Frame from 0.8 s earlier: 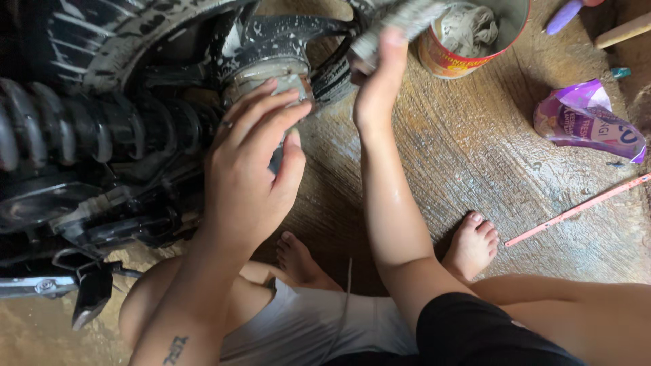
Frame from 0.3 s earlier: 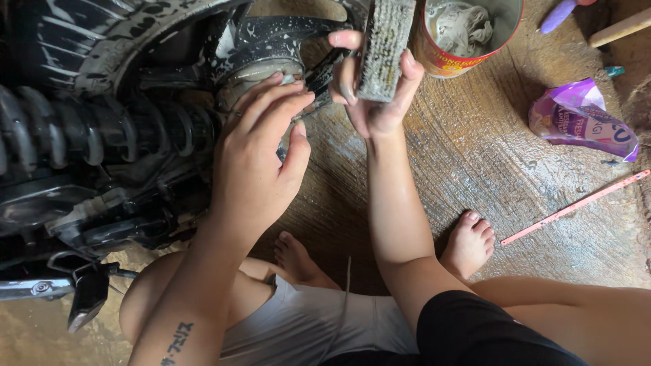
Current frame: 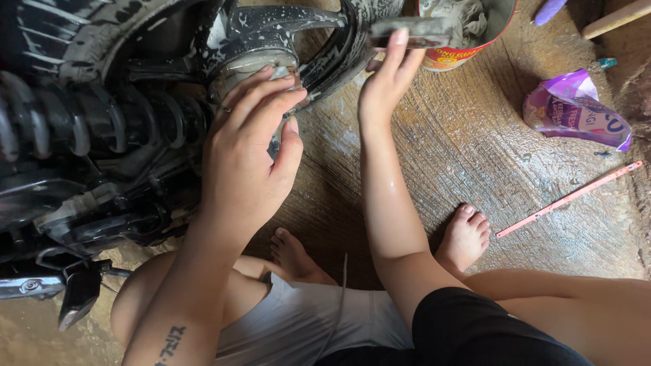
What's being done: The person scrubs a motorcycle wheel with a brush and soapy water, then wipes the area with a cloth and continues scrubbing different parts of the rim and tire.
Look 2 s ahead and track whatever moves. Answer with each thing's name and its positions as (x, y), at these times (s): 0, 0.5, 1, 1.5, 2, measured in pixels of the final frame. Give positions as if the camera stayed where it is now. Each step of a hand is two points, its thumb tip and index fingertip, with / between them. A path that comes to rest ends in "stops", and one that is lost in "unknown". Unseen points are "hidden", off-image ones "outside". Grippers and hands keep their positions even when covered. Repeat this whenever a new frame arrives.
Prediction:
scrub brush: (410, 33) (441, 18) (352, 66) (369, 65) (371, 68)
right hand: (404, 35)/(402, 24) (426, 9)/(471, 6) (335, 68)/(379, 52) (381, 61)/(380, 57) (387, 59)/(370, 62)

